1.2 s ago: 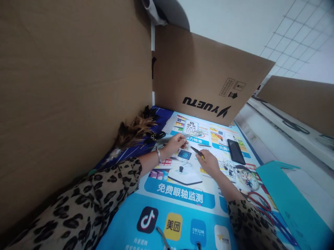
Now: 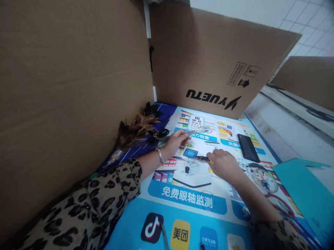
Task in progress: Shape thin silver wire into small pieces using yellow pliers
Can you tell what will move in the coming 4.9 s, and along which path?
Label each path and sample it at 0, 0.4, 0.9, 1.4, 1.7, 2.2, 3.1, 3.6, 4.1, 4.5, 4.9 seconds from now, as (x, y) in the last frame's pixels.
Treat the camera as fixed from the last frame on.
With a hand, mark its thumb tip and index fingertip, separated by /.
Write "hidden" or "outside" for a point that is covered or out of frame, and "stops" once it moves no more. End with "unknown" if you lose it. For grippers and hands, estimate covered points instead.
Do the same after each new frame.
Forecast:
yellow-handled pliers: (208, 160) (207, 159) (207, 159) (207, 159) (207, 159) (204, 167) (200, 172) (205, 163) (215, 154) (212, 151) (211, 153)
thin silver wire: (189, 138) (189, 138) (189, 138) (189, 138) (189, 138) (190, 139) (190, 139) (190, 138) (191, 140) (198, 146) (200, 146)
left hand: (188, 135)/(187, 136) (188, 135)/(187, 137) (188, 136)/(188, 137) (189, 136)/(188, 137) (189, 136)/(188, 137) (189, 136)/(188, 137) (189, 136)/(189, 138) (189, 137)/(189, 138) (190, 137)/(189, 139) (196, 145)/(195, 147) (197, 147)/(196, 148)
right hand: (209, 162)/(210, 159) (210, 161)/(210, 159) (211, 160)/(210, 158) (211, 160)/(210, 159) (211, 160)/(210, 158) (208, 168)/(208, 167) (205, 172)/(204, 172) (208, 164)/(208, 163) (216, 156)/(217, 157) (209, 153)/(207, 157) (208, 155)/(207, 159)

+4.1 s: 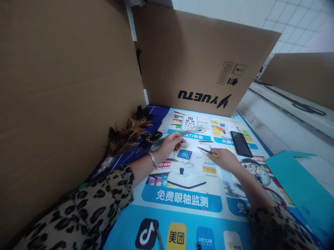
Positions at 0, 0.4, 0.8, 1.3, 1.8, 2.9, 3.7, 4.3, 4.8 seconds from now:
yellow-handled pliers: (209, 152) (205, 150) (204, 152) (203, 153) (205, 150) (202, 154) (208, 150) stops
thin silver wire: (184, 141) (191, 146) (193, 146) (191, 149) (188, 148) (190, 152) (191, 146) stops
left hand: (183, 138)/(182, 139) (189, 146)/(188, 147) (189, 147)/(188, 148) (189, 149)/(189, 150) (187, 147)/(185, 149) (188, 151)/(187, 152) (186, 142)/(186, 143) (188, 143)/(185, 142) (189, 143)/(188, 137)
right hand: (209, 154)/(211, 155) (202, 152)/(201, 156) (201, 154)/(201, 158) (200, 156)/(200, 160) (207, 151)/(207, 146) (208, 151)/(206, 151) (208, 150)/(208, 148) (206, 149)/(206, 149) (204, 150)/(204, 153)

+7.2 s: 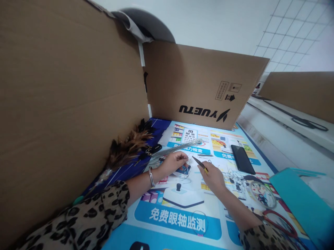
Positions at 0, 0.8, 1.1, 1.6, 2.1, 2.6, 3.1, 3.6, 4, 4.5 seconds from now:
thin silver wire: (188, 161) (188, 160) (188, 161) (191, 167) (191, 169) (196, 166) stops
left hand: (188, 160)/(188, 160) (187, 160)/(187, 159) (187, 160)/(188, 160) (190, 164)/(191, 164) (192, 165)/(190, 165) (194, 158)/(195, 162) (190, 157)/(191, 160) (190, 159)/(192, 160) (194, 163)/(194, 159) (194, 165)/(194, 161)
right hand: (201, 166)/(202, 168) (201, 166)/(202, 168) (202, 166)/(203, 167) (197, 166)/(198, 171) (195, 169)/(197, 174) (202, 164)/(200, 168) stops

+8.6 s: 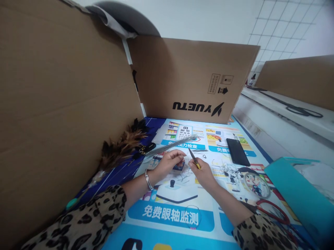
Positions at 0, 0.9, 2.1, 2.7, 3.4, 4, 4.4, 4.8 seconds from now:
left hand: (183, 156)/(185, 156) (182, 156)/(184, 157) (182, 160)/(181, 162) (183, 162)/(182, 163) (184, 165)/(184, 166) (185, 165)/(183, 166) (183, 161)/(182, 164) (182, 158)/(182, 160)

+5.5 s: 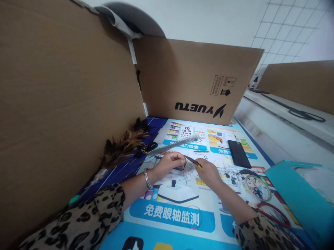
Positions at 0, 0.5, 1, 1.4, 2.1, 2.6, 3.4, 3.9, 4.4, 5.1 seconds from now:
yellow-handled pliers: (197, 164) (199, 162) (197, 163) (197, 164) (198, 162) (197, 163) (202, 159) (201, 161) (200, 164) (200, 164)
right hand: (196, 165)/(195, 163) (196, 162)/(198, 165) (195, 164)/(199, 167) (194, 165)/(198, 168) (196, 163)/(199, 165) (193, 163)/(197, 167) (199, 159)/(199, 158) (202, 162)/(199, 158) (205, 165)/(199, 159) (204, 166)/(198, 160)

